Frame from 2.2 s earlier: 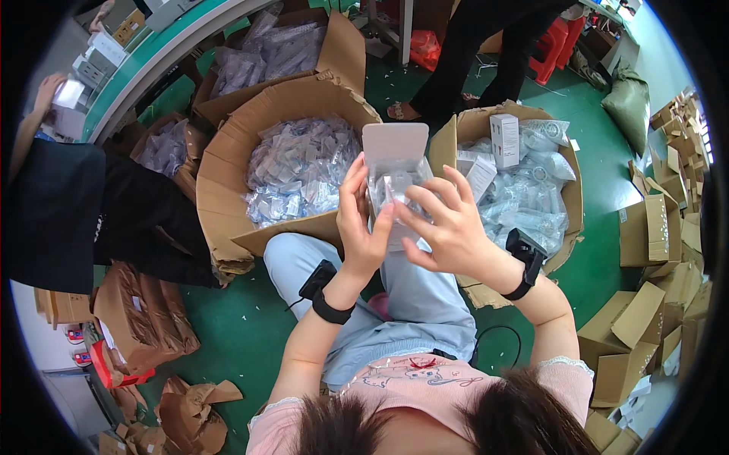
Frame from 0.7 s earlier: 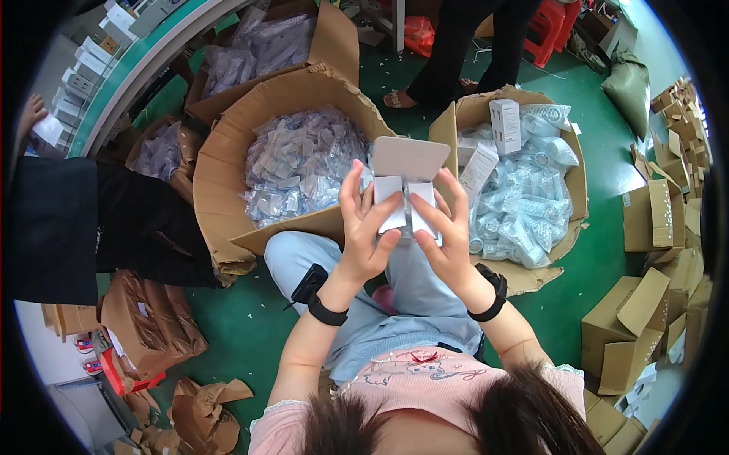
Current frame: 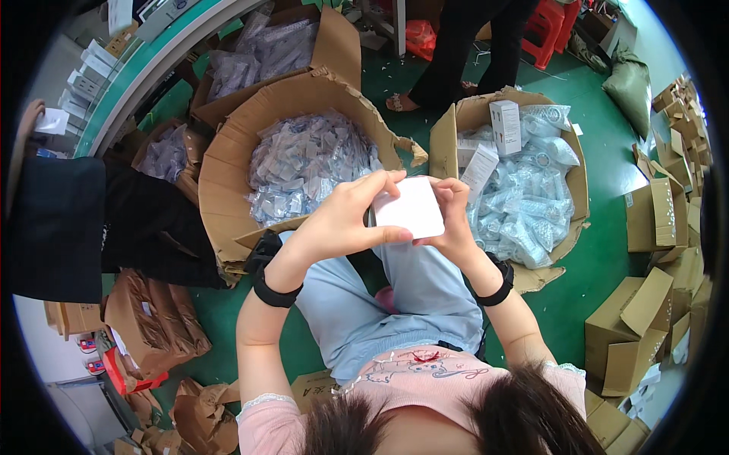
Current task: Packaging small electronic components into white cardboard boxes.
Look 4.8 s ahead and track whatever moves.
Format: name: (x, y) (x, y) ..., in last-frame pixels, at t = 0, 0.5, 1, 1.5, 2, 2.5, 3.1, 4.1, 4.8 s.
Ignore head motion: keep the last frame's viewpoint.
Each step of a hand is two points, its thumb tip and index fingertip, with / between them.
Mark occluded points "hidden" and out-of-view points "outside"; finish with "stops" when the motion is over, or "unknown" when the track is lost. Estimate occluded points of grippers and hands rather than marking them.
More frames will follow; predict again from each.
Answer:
white cardboard product box: (408, 208) (401, 205) (396, 196) (391, 200) (488, 172) (524, 174) stops
white cardboard product box: hidden hidden hidden hidden outside outside outside outside (249, 22)
white cardboard product box: hidden hidden hidden (129, 53) (129, 53) (129, 53) (129, 53) (136, 45) (197, 124)
left hand: (404, 240)/(402, 182) (393, 236)/(403, 194) (392, 220)/(395, 183) (395, 228)/(397, 197) (363, 231)/(350, 203) (327, 267)/(317, 252) (328, 283)/(320, 267) (145, 45)/(121, 49) (179, 170)/(164, 162)
right hand: (406, 244)/(427, 179) (401, 240)/(411, 160) (400, 223)/(413, 189) (393, 231)/(401, 208) (486, 179)/(507, 157) (402, 219)/(401, 199) (386, 246)/(384, 237) outside (367, 7)/outside

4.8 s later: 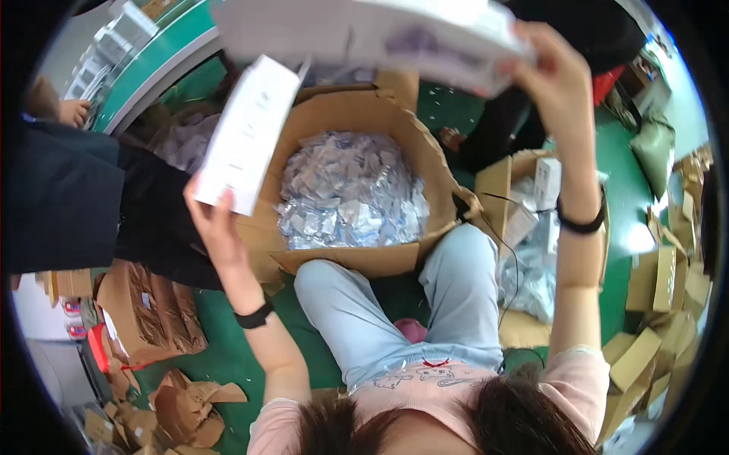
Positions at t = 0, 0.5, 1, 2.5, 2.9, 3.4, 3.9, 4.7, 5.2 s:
white cardboard product box: (370, 36) (463, 227) (447, 252) (482, 259) (475, 286) (432, 317) (396, 316) (469, 256) (472, 260)
white cardboard product box: (248, 134) (365, 207) hidden (368, 209) stops
bubble-wrapped pale blue device: hidden hidden hidden (580, 260) (520, 270) (438, 321) (399, 313) (473, 267) (479, 272)
small clear accessory bag: hidden hidden hidden hidden hidden hidden hidden (495, 146) (536, 238)
left hand: (223, 191)/(202, 174) (362, 196)/(333, 171) (441, 249)/(453, 215) (492, 299)/(480, 265) (485, 310)/(461, 258) (430, 353)/(403, 305) (406, 343)/(360, 305) (471, 301)/(443, 254) (466, 276)/(465, 262)
right hand: (501, 69)/(507, 28) (487, 275)/(472, 264) (473, 306)/(460, 295) (631, 252)/(625, 226) (514, 292)/(514, 274) (428, 209)/(420, 208) (405, 211)/(404, 209) (515, 149)/(513, 142) (565, 251)/(570, 233)

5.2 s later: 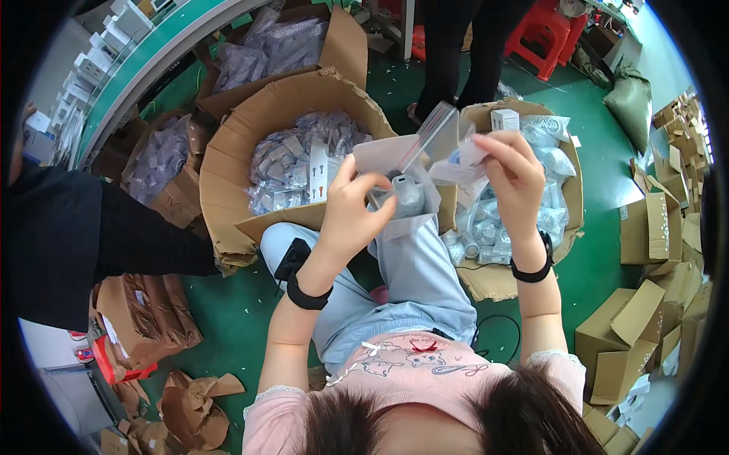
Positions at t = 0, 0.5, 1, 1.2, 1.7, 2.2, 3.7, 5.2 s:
white cardboard product box: (399, 188) (390, 176) (388, 181) (397, 178) (411, 183) (413, 185) (410, 189) (508, 151)
bubble-wrapped pale blue device: (404, 196) (396, 170) (394, 175) (396, 174) (416, 182) hidden hidden hidden
small clear accessory bag: (448, 148) (383, 189) (392, 193) (399, 192) (417, 204) hidden hidden hidden
left hand: (392, 202)/(387, 186) (381, 183)/(374, 183) (380, 174)/(374, 168) (392, 183)/(364, 153) (410, 218)/(395, 166) (408, 202)/(407, 169) (398, 208)/(410, 175) (313, 141)/(303, 132)
right hand: (489, 160)/(481, 134) (409, 206)/(397, 196) (411, 210)/(404, 190) (409, 222)/(408, 204) (415, 212)/(426, 172) (408, 218)/(412, 175) (406, 211)/(417, 173) (513, 149)/(525, 143)

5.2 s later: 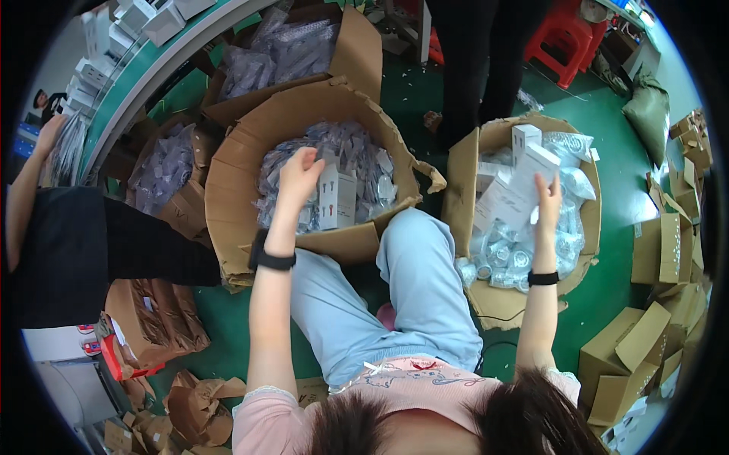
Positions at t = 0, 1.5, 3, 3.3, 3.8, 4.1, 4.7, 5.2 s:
white cardboard product box: (531, 174) (527, 189) stops
white cardboard product box: hidden (347, 189) (270, 254) (292, 246) (404, 213) (403, 213) (415, 209) (407, 207)
bubble-wrapped pale blue device: hidden hidden (263, 250) (293, 237) (403, 219) (406, 213) (404, 209) (402, 206)
small clear accessory bag: hidden hidden hidden hidden (497, 149) (431, 232) (397, 222) (402, 229)
left hand: (324, 162)/(315, 150) (359, 213)/(310, 161) (283, 269)/(232, 265) (303, 266)/(249, 252) (403, 248)/(386, 211) (389, 220)/(378, 216) (395, 198)/(387, 195) (395, 213)/(372, 181)
right hand: (537, 176)/(550, 168) (531, 257)/(544, 241) (366, 163)/(365, 164) (366, 169)/(363, 168) (522, 150)/(531, 117) (479, 235)/(467, 228) (423, 246)/(400, 236) (422, 251)/(415, 233)

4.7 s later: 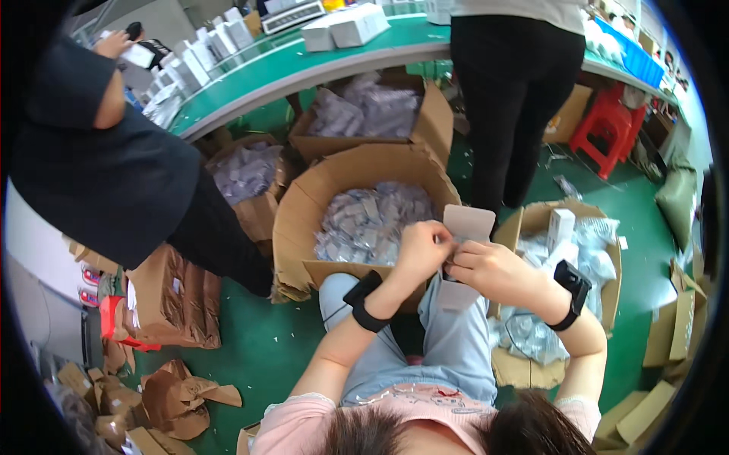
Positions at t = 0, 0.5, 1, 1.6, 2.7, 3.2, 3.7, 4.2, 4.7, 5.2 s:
white cardboard product box: (465, 256) (460, 252) (463, 250) (477, 260) (471, 257) (476, 262) (482, 263) (476, 264) (476, 272) (482, 265)
bubble-wrapped pale blue device: (460, 248) (459, 245) (463, 251) (479, 260) hidden hidden hidden hidden hidden hidden
left hand: (454, 240)/(447, 238) (453, 250)/(440, 224) (461, 272)/(439, 225) (467, 295)/(468, 251) (456, 232)/(463, 208) (473, 283)/(484, 238) (481, 244)/(483, 238) (473, 234)/(480, 239) (467, 292)/(481, 253) (474, 278)/(491, 253)
right hand: (471, 276)/(456, 264) (468, 283)/(466, 266) (480, 291)/(477, 279) (472, 293)/(493, 254) (466, 282)/(468, 259) (462, 282)/(496, 244) (468, 281)/(501, 277) (463, 283)/(468, 260) (464, 281)/(508, 252) (483, 281)/(495, 258)

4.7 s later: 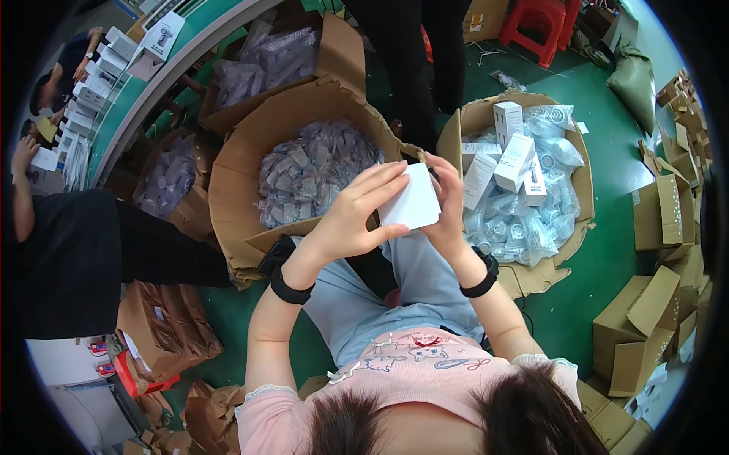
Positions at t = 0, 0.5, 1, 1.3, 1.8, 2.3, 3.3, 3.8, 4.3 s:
white cardboard product box: (410, 199) (415, 189) (418, 185) (416, 184) (412, 182) (414, 179) (407, 177) (404, 171) (403, 173)
left hand: (404, 226)/(408, 177) (411, 207)/(421, 173) (417, 203)/(419, 171) (419, 209)/(426, 174) (410, 206)/(408, 191) (407, 200)/(419, 187) (403, 208)/(421, 185) (398, 193)/(399, 178) (397, 193)/(399, 185)
right hand: (402, 212)/(442, 167) (424, 207)/(426, 179) (431, 195)/(428, 183) (434, 194)/(431, 183) (427, 214)/(427, 190) (408, 212)/(427, 142) (409, 205)/(428, 144) (413, 197)/(424, 173) (415, 197)/(424, 193)

